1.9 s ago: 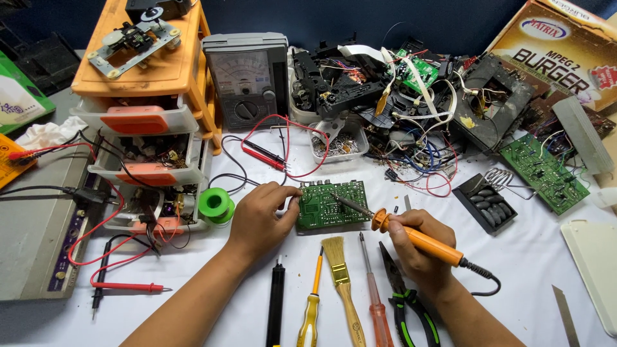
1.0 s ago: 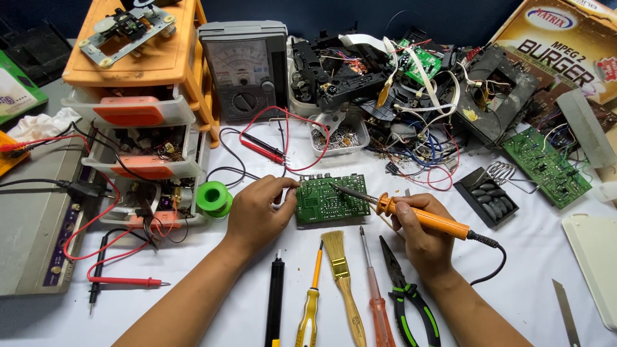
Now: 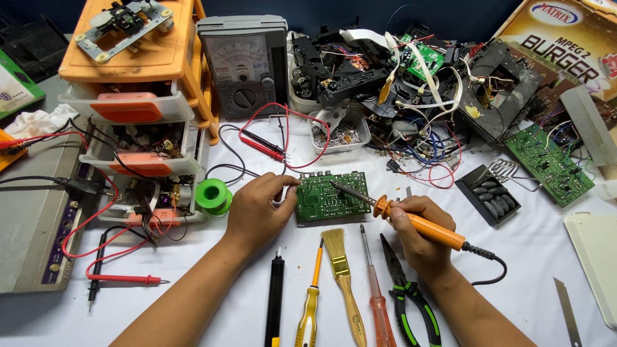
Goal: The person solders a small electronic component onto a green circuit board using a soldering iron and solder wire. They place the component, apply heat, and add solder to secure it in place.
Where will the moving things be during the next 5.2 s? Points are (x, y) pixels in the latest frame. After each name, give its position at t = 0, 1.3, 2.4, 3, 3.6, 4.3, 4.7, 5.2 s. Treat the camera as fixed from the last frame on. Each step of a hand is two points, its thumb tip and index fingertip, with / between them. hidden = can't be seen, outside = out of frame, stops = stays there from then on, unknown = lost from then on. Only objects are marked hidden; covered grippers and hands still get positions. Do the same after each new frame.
orange-handled soldering iron: (405, 217) (396, 232) (399, 222) (401, 218) (400, 218) (397, 223) (394, 228) (403, 222)
right hand: (397, 206)/(394, 207) (383, 220)/(386, 221) (389, 213)/(388, 211) (394, 208)/(390, 208) (393, 207)/(390, 208) (388, 213)/(387, 214) (382, 216)/(385, 217) (394, 211)/(392, 213)

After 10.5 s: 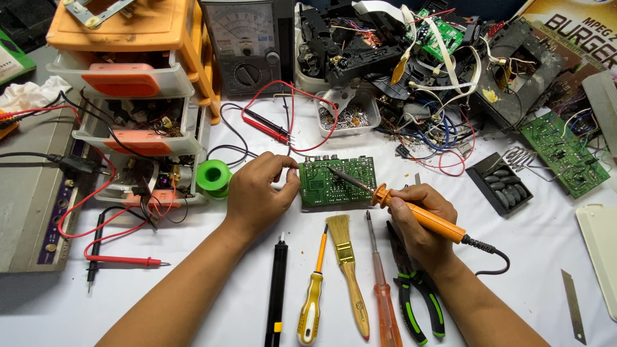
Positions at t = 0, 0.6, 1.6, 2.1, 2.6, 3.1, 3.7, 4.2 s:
orange-handled soldering iron: (404, 207) (409, 204) (403, 204) (401, 203) (401, 203) (401, 204) (555, 198) outside
left hand: (290, 171)/(295, 168) (288, 170)/(294, 167) (286, 171)/(289, 168) (285, 171)/(289, 169) (286, 171)/(290, 170) (287, 172)/(291, 170) (286, 166)/(288, 162) (275, 162)/(275, 152)
right hand: (395, 197)/(393, 195) (399, 195)/(399, 195) (393, 194)/(391, 191) (392, 195)/(389, 192) (392, 194)/(389, 193) (392, 194)/(390, 192) (542, 174)/(541, 180) outside

